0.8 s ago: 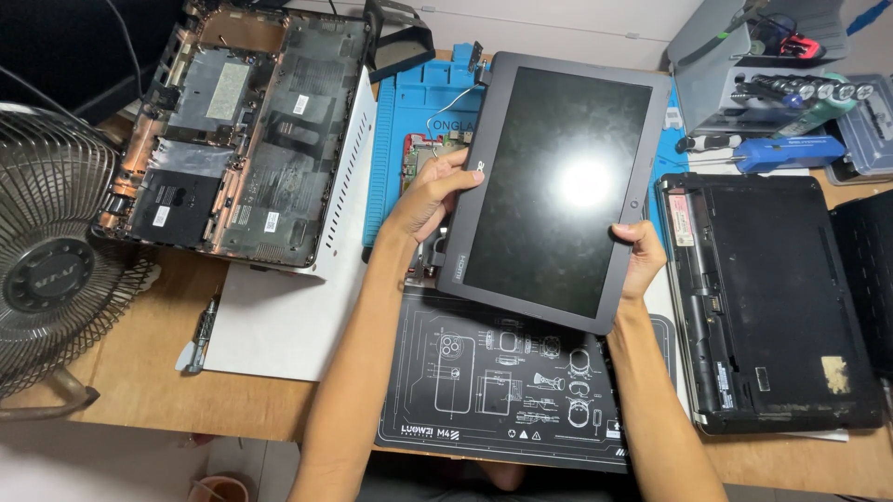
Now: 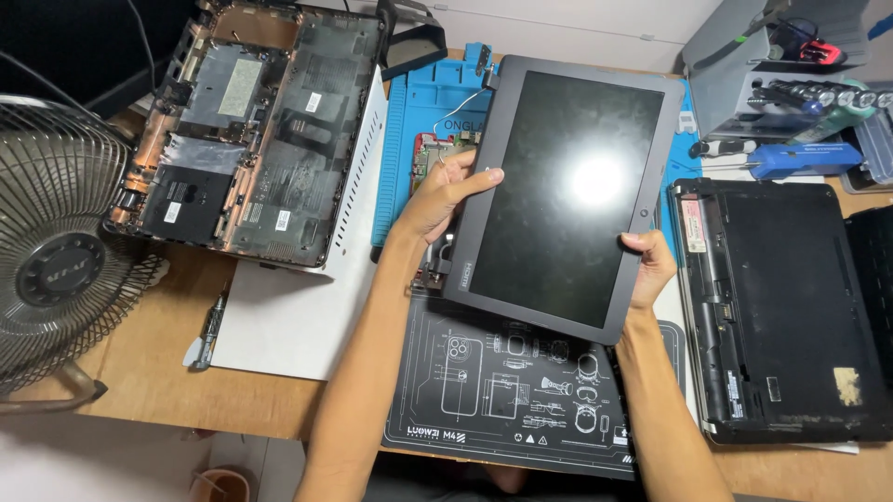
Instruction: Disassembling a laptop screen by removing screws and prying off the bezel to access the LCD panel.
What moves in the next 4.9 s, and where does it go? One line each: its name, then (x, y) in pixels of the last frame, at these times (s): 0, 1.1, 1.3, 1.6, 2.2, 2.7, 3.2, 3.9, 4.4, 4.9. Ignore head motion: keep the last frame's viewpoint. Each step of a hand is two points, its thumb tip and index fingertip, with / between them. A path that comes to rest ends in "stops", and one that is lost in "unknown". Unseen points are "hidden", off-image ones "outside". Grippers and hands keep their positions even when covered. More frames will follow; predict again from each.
gray Acer laptop screen assembly: (565, 197) (562, 200) (559, 198) (562, 197) (562, 193) (528, 216) (571, 177) (572, 192) (563, 198) (547, 193)
left hand: (503, 175)/(511, 152) (477, 168)/(485, 155) (490, 166)/(500, 153) (493, 169)/(503, 151) (499, 186)/(507, 142) (433, 128)/(490, 135) (430, 125)/(450, 117) (453, 153)/(456, 122) (429, 134)/(443, 117) (406, 123)/(427, 110)
right hand: (619, 234)/(623, 249) (626, 245)/(628, 246) (627, 236)/(627, 240) (626, 230)/(623, 229) (628, 228)/(619, 228) (611, 225)/(596, 214) (604, 234)/(598, 211) (610, 252)/(608, 230) (604, 256)/(603, 236) (581, 237)/(577, 224)

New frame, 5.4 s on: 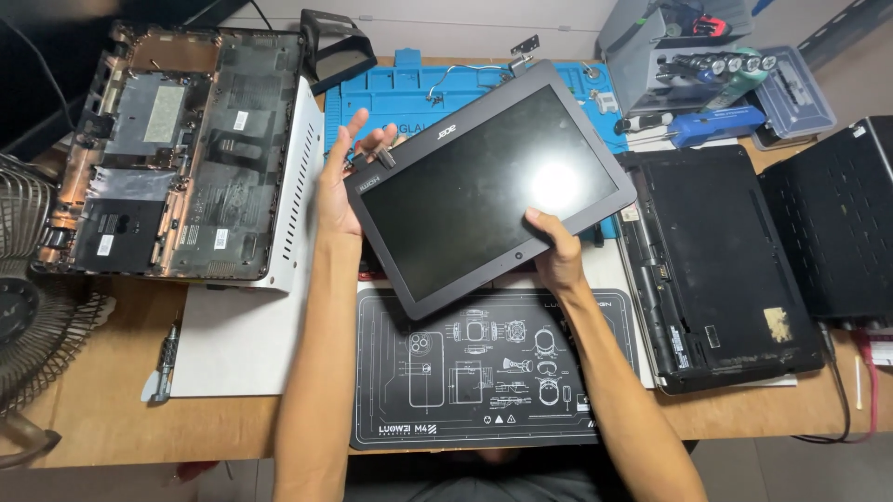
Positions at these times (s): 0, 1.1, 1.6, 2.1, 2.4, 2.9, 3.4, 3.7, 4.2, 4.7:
gray Acer laptop screen assembly: (490, 187) (514, 148) (512, 149) (525, 140) (513, 138) (449, 102) (452, 119) stops
red laptop base with exposed battery and motherboard: (371, 261) (371, 261) (371, 261) (371, 261) (371, 261) (371, 261) (371, 261) (371, 261) (371, 261) (457, 223)
left hand: (340, 127)/(363, 112) (318, 129)/(393, 109) (355, 135)/(393, 107) (448, 204)/(461, 175) (432, 177)/(432, 151) (389, 164)/(383, 138) (395, 166)/(395, 148) stops
right hand: (529, 222)/(523, 211) (557, 203)/(544, 185) (548, 208)/(537, 188) (535, 203)/(523, 182) (510, 226)/(519, 256) (551, 204)/(564, 200) (558, 208)/(567, 208) (550, 242)/(568, 235) (556, 269)/(574, 242) (556, 244)/(549, 238)

